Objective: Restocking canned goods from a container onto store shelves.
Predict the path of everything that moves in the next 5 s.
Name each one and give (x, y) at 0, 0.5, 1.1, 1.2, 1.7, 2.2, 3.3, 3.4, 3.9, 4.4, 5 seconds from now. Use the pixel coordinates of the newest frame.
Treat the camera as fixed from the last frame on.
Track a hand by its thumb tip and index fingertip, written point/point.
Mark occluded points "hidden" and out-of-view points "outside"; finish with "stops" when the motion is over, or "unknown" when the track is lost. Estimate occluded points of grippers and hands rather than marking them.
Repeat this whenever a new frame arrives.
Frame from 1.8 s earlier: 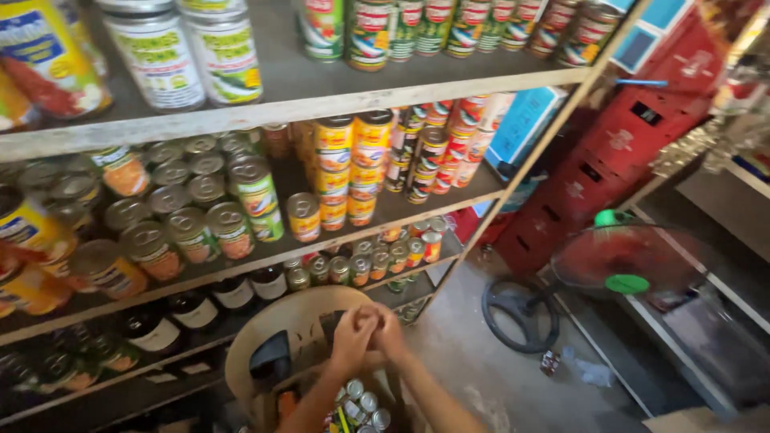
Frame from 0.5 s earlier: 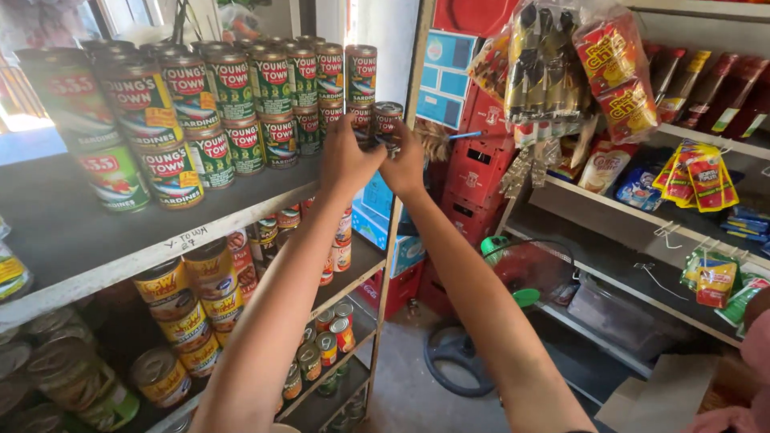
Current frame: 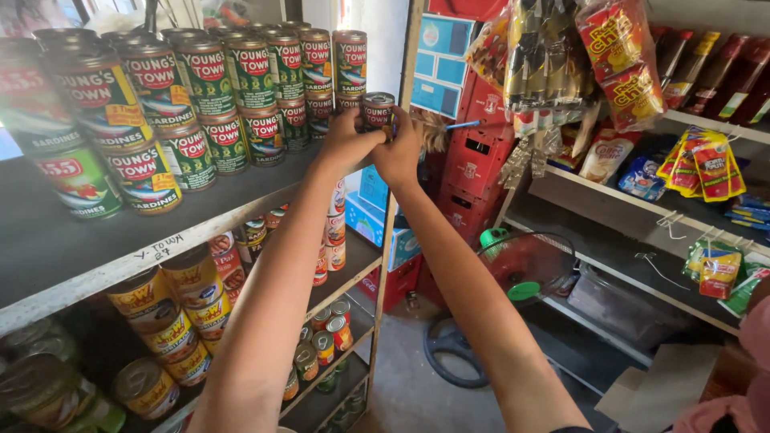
red Young's Town sardine can: (377, 114) (377, 118) (376, 101) (367, 110) (271, 294) outside outside outside hidden hidden hidden
left hand: (381, 133)/(377, 115) (383, 137)/(382, 118) (381, 134)/(366, 88) (375, 145)/(353, 93) (290, 334)/(240, 294) outside outside outside outside outside (326, 221)/(311, 192)
right hand: (379, 135)/(396, 106) (372, 138)/(402, 109) (366, 128)/(400, 95) (354, 138)/(391, 102) (264, 312)/(283, 277) outside outside outside outside outside (309, 210)/(310, 184)

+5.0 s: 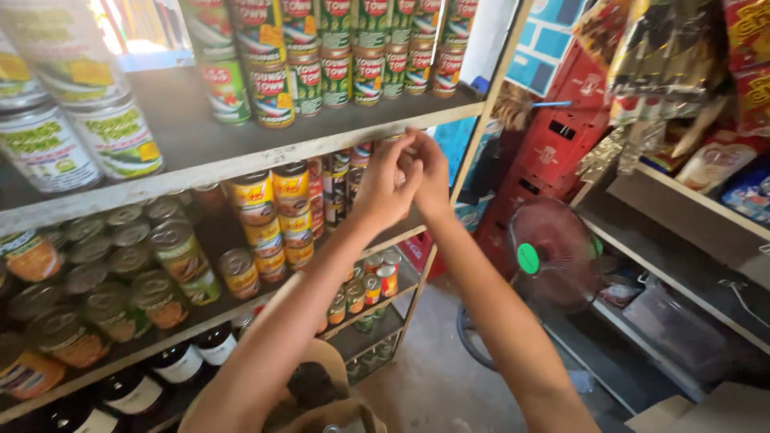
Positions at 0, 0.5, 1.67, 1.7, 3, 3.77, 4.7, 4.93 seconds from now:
red Young's Town sardine can: (458, 20) (458, 20) (476, 1) (480, 1) (284, 339) outside hidden hidden
left hand: (420, 165)/(412, 136) (462, 65)/(447, 41) (482, 63)/(455, 22) (483, 64)/(455, 21) (303, 363)/(271, 340) outside outside (320, 388)/(315, 380)
right hand: (401, 156)/(407, 133) (449, 61)/(474, 38) (453, 44)/(486, 18) (455, 45)/(489, 18) (286, 361)/(301, 324) outside outside (316, 387)/(313, 377)

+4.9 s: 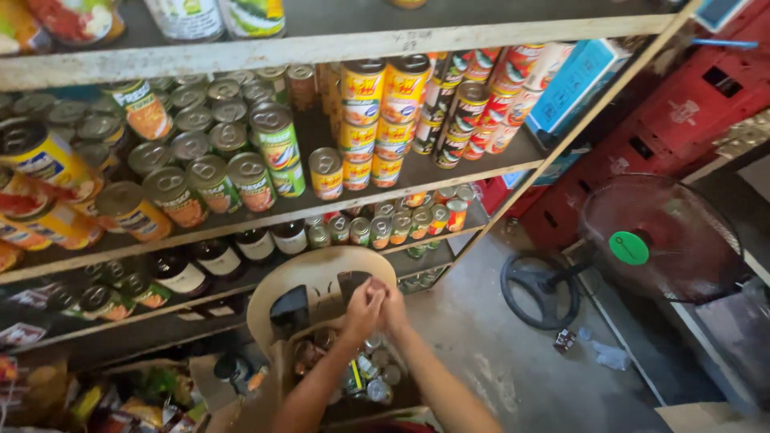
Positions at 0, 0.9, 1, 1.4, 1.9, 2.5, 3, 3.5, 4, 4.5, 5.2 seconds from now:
red Young's Town sardine can: hidden outside outside outside outside outside (603, 54) (380, 248) (341, 364) (337, 369) hidden
left hand: (381, 290)/(376, 281) (716, 4)/outside outside outside outside outside (582, 82)/(585, 12) (365, 269)/(361, 238) (326, 352)/(321, 345) (328, 372)/(330, 369) (346, 351)/(345, 354)
right hand: (372, 287)/(370, 277) outside outside outside outside outside (554, 86)/(636, 38) (375, 268)/(397, 235) (334, 367)/(343, 344) (342, 393)/(346, 368) (349, 369)/(343, 358)

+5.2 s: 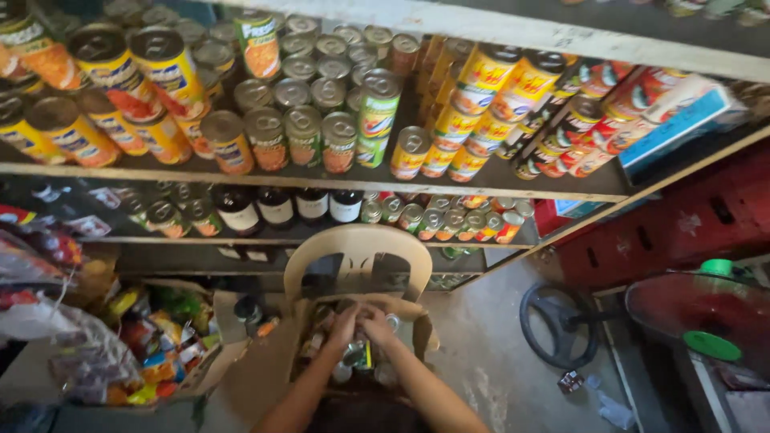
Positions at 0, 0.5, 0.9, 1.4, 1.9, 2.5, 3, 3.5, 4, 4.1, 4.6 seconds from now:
red Young's Town sardine can: outside outside outside outside outside outside outside outside (480, 158) (432, 197) (338, 301)
left hand: (359, 300)/(355, 303) (468, 219)/(466, 199) (698, 92)/(699, 57) outside outside outside outside outside (473, 175)/(468, 135) (425, 217)/(419, 187) (342, 300)/(337, 286)
right hand: (355, 318)/(352, 307) (458, 214)/(462, 193) (659, 83)/(696, 43) outside outside outside outside outside (464, 189)/(492, 156) (424, 225)/(437, 205) (336, 313)/(343, 296)

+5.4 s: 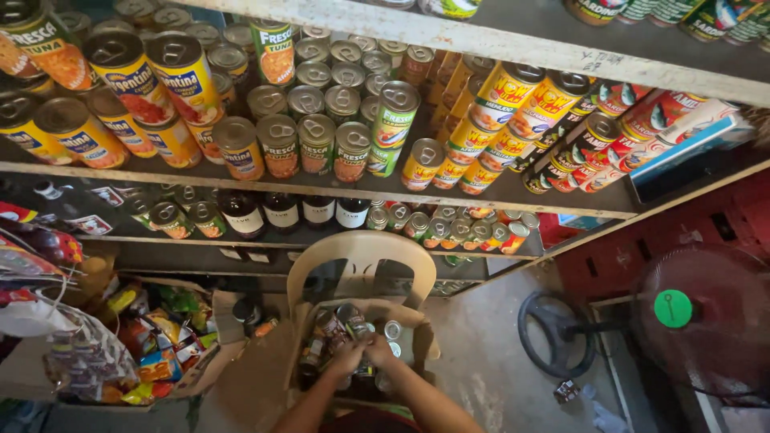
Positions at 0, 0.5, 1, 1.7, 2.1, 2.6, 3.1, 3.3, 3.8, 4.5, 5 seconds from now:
red Young's Town sardine can: outside outside outside outside outside outside outside outside (513, 186) (349, 339) (336, 342)
left hand: (374, 332)/(370, 334) (427, 293)/(428, 282) (754, 173)/outside outside outside outside outside outside (480, 203)/(484, 163) (344, 327)/(351, 326) (344, 343)/(341, 341)
right hand: (357, 345)/(353, 339) (416, 290)/(415, 279) (720, 143)/(743, 125) outside outside outside outside outside (480, 206)/(530, 163) (344, 347)/(349, 327) (337, 357)/(340, 344)

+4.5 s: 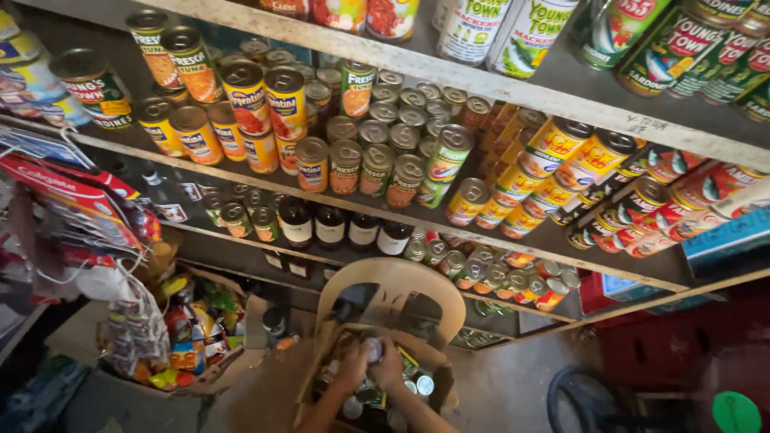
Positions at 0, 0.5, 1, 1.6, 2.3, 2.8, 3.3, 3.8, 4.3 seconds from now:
left hand: (371, 336)/(376, 339) (366, 352)/(363, 352) (409, 315)/(401, 300) outside outside outside outside outside (701, 195)/(718, 146)
right hand: (366, 356)/(374, 338) (355, 367)/(359, 356) (398, 307)/(393, 299) (752, 204)/outside outside outside outside outside (665, 210)/(728, 186)

